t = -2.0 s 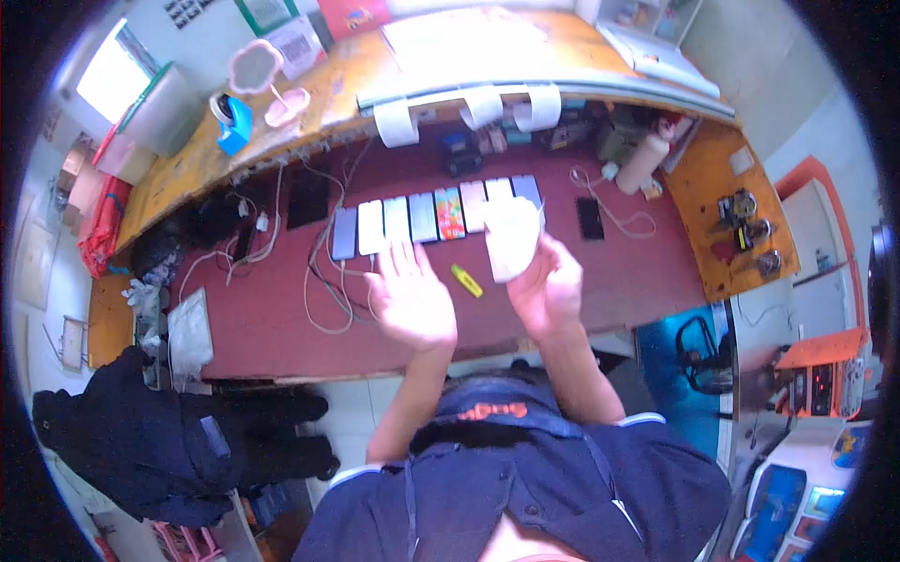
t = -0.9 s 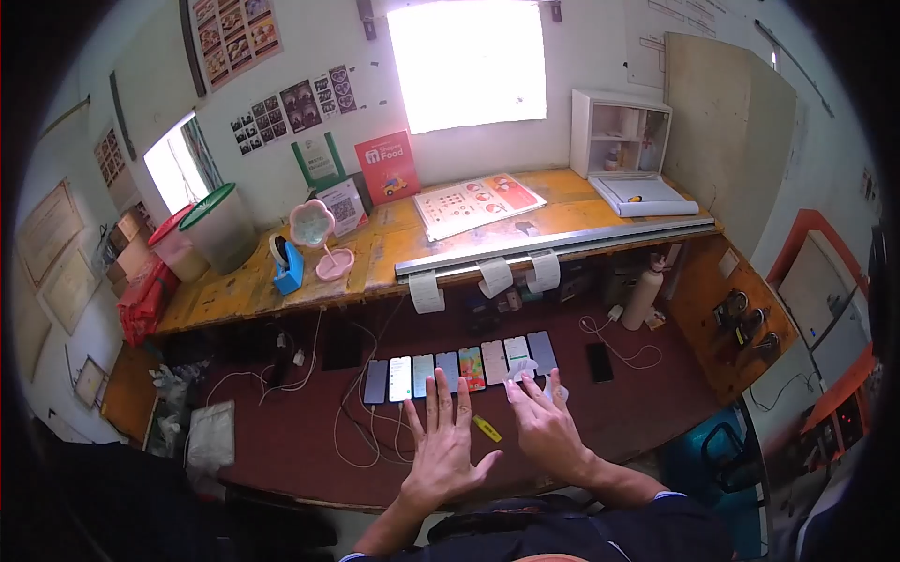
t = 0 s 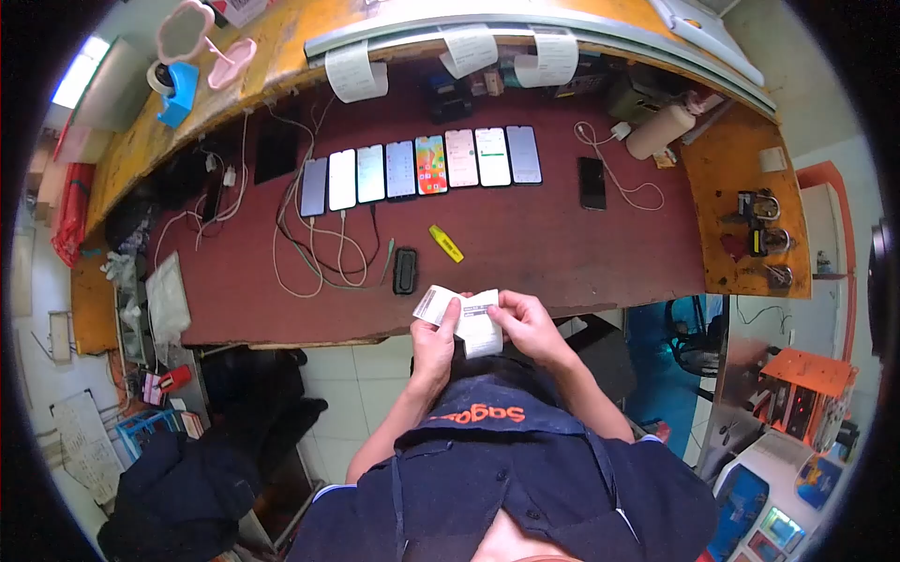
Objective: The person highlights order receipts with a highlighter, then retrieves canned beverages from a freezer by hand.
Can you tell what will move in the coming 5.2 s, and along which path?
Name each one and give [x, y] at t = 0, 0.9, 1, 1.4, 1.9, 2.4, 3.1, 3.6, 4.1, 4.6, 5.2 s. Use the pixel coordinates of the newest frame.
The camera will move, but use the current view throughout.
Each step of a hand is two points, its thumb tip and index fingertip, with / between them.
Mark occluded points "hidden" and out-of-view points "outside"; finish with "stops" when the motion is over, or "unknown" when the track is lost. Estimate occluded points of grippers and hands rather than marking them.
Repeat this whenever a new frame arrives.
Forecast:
white paper order receipt: [436, 306] [455, 286] stops
white paper order receipt: [480, 323] [479, 281] stops
yellow highlighter: [446, 243] [446, 243] [446, 243] [446, 243] [513, 237] [527, 268] [523, 292] [526, 294] [514, 302] [533, 291] [523, 311]
left hand: [455, 298]/[464, 295] [465, 298]/[450, 278] [468, 301]/[451, 280] [481, 305]/[451, 277] [484, 307]/[469, 282] [492, 312]/[472, 279] [495, 309]/[471, 274] unknown
right hand: [490, 307]/[482, 310] [481, 272]/[488, 261] [481, 274]/[489, 262] [458, 245]/[467, 224] [504, 251]/[508, 251] [516, 268]/[521, 265] [514, 293]/[518, 283] [518, 293]/[521, 290] [504, 301]/[512, 297] [524, 290]/[526, 287] [507, 309]/[507, 299]

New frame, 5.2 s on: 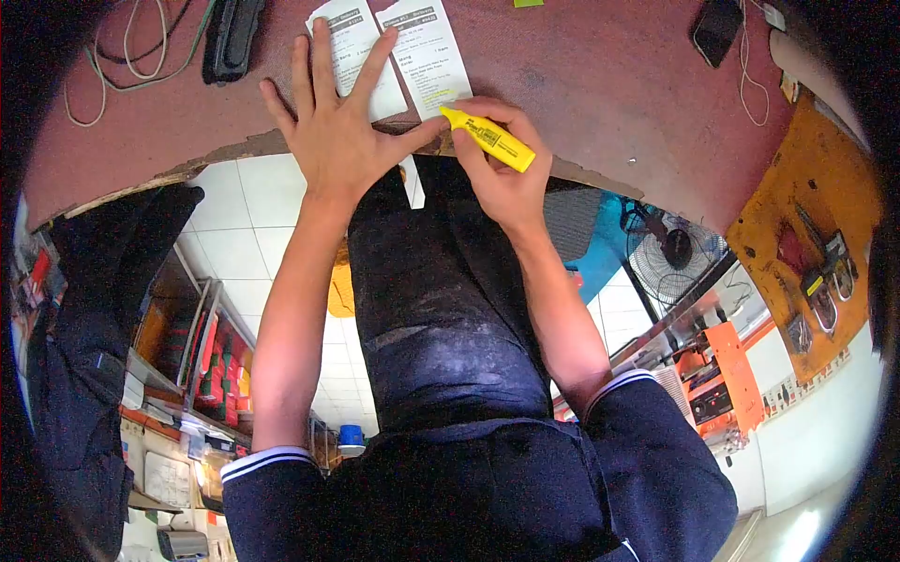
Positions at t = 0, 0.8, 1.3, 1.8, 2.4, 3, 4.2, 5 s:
white paper order receipt: [356, 53] [356, 53] [356, 53] [356, 53] [356, 53] [365, 48] [370, 47] [374, 48]
yellow highlighter: [492, 139] [511, 129] [464, 91] [453, 91] [395, 83] [467, 77] [453, 87] [458, 90]
right hand: [461, 132]/[470, 109] [485, 121]/[499, 102] [439, 87]/[460, 71] [417, 87]/[440, 70] [373, 84]/[392, 61] [439, 86]/[440, 52] [448, 83]/[459, 69] [457, 88]/[463, 75]

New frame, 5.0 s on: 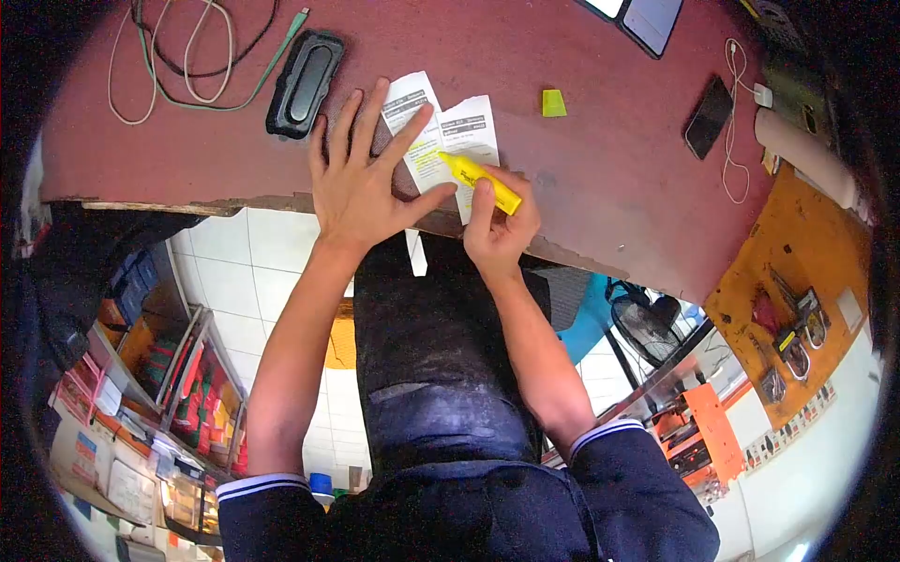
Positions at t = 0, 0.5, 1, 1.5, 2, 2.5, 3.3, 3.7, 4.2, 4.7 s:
white paper order receipt: [419, 135] [415, 128] [477, 108] [484, 79] [500, 49] [494, 77] [182, 193] [167, 221] [140, 114] [186, 121]
white paper order receipt: [474, 148] [474, 148] [493, 123] [511, 96] [545, 75] [544, 95] [181, 215] [159, 220] [121, 107] [105, 139]
yellow highlighter: [482, 183] [504, 162] [512, 135] [509, 102] [541, 147] [521, 131] hidden hidden [510, 38] [510, 38]
yellow highlighter cap: [554, 103] [554, 103] [554, 103] [554, 103] [554, 103] [533, 111] hidden hidden hidden hidden
left hand: [446, 184]/[433, 111] [438, 175]/[419, 117] [483, 110]/[470, 96] [498, 83]/[490, 76] [531, 46]/[523, 71] [515, 71]/[520, 80] [165, 182]/[202, 143] [151, 213]/[177, 180] [131, 100]/[165, 61] [163, 87]/[237, 62]
right hand: [482, 181]/[489, 170] [521, 160]/[509, 163] [538, 137]/[523, 130] [520, 118]/[526, 109] [559, 162]/[557, 156] [538, 142]/[538, 139] unknown

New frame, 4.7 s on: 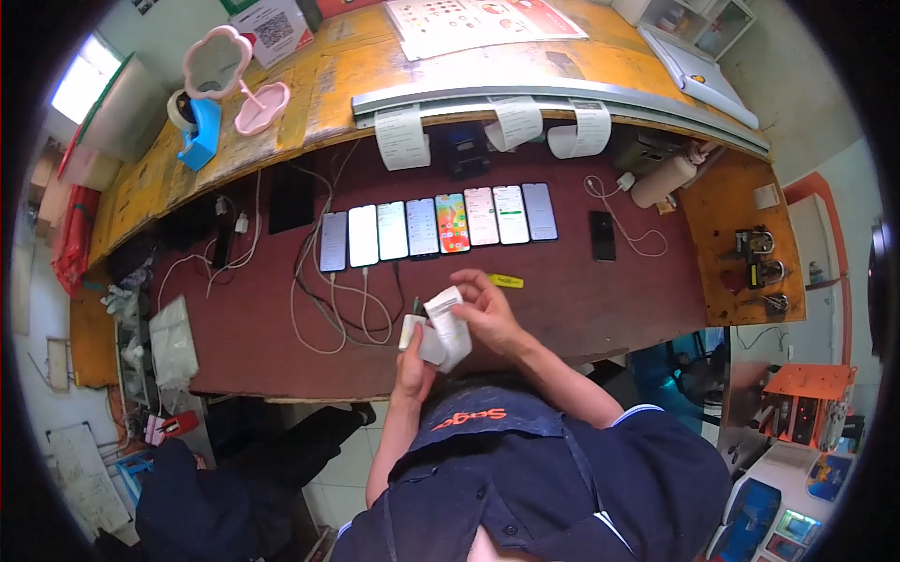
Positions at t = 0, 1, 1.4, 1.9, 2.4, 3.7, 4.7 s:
white paper order receipt: [418, 337] [386, 331] [378, 334] [453, 371] [369, 471] outside hidden
white paper order receipt: [449, 323] [460, 353] [480, 342] [483, 355] [396, 448] outside hidden
left hand: [413, 325]/[433, 319] [383, 342]/[364, 329] [383, 334]/[384, 320] [463, 382]/[470, 364] [385, 473]/[369, 463] outside unknown
right hand: [454, 308]/[454, 277] [417, 325]/[423, 326] [469, 294]/[446, 305] [487, 354]/[479, 323] [411, 464]/[411, 454] outside unknown

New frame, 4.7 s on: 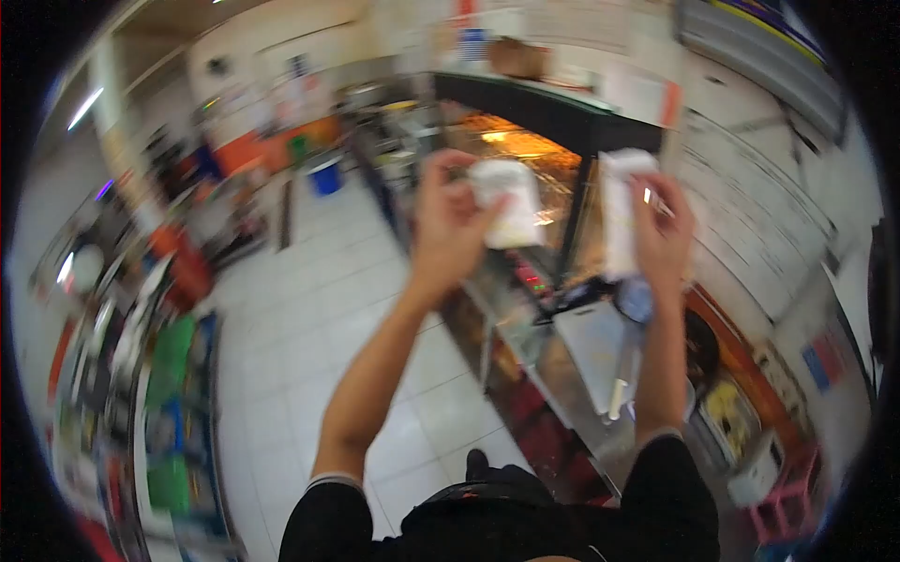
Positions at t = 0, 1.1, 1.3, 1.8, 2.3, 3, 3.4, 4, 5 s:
white paper order receipt: [508, 202] [539, 107] [552, 112] [552, 112] [547, 107] [549, 108] [549, 108] hidden hidden
white paper order receipt: [623, 211] [569, 121] [575, 124] [576, 119] [569, 113] [585, 121] [585, 121] hidden hidden
left hand: [509, 201]/[476, 158] [523, 94]/[534, 87] [534, 99]/[546, 90] [536, 103]/[545, 91] [526, 104]/[543, 91] [471, 168]/[479, 177] [352, 272]/[356, 292] [308, 307]/[312, 313] [180, 251]/[184, 252]
right hand: [637, 185]/[637, 175] [558, 109]/[569, 101] [558, 105]/[571, 100] [563, 112]/[573, 98] [552, 105]/[566, 103] [514, 256]/[525, 262] [316, 312]/[307, 329] [240, 241]/[247, 242] [210, 234]/[213, 233]

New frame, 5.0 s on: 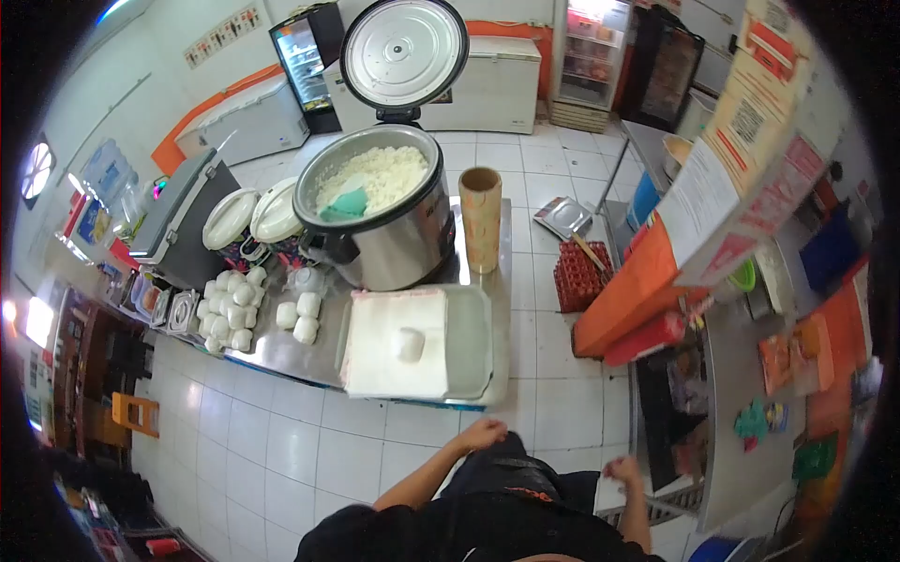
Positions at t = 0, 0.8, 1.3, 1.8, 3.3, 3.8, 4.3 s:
left hand: [504, 425]/[505, 433] [543, 231]/[541, 244] [444, 166]/[445, 171] [389, 96]/[390, 99] [267, 163]/[269, 165] [199, 148]/[200, 150] [208, 173]/[208, 176]
right hand: [606, 464]/[606, 471] [575, 237]/[575, 241] [518, 151]/[518, 153] [504, 135]/[509, 138] [264, 92]/[266, 93] [243, 111]/[245, 107] [196, 123]/[196, 121]

